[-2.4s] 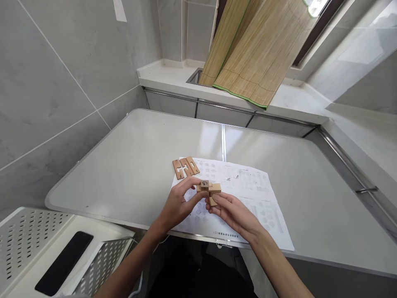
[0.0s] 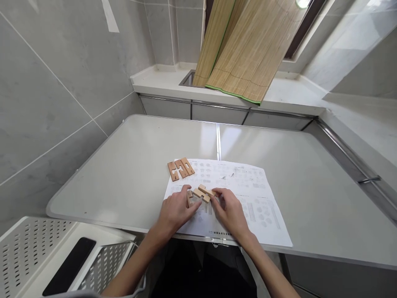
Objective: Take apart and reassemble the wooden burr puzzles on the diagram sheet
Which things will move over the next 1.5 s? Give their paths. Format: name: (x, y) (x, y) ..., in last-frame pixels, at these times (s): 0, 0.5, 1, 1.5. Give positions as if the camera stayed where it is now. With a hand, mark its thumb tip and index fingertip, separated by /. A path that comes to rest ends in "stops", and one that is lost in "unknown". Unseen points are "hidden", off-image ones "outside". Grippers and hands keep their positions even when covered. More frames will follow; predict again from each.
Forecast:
light wooden burr puzzle pieces: (202, 194) (200, 198) (176, 194) (165, 182)
left hand: (199, 201)/(192, 189) (208, 207)/(199, 186) (186, 198)/(177, 185) (174, 185)/(166, 174)
right hand: (212, 196)/(212, 193) (231, 205)/(227, 202) (258, 210)/(255, 209) (257, 210)/(253, 210)

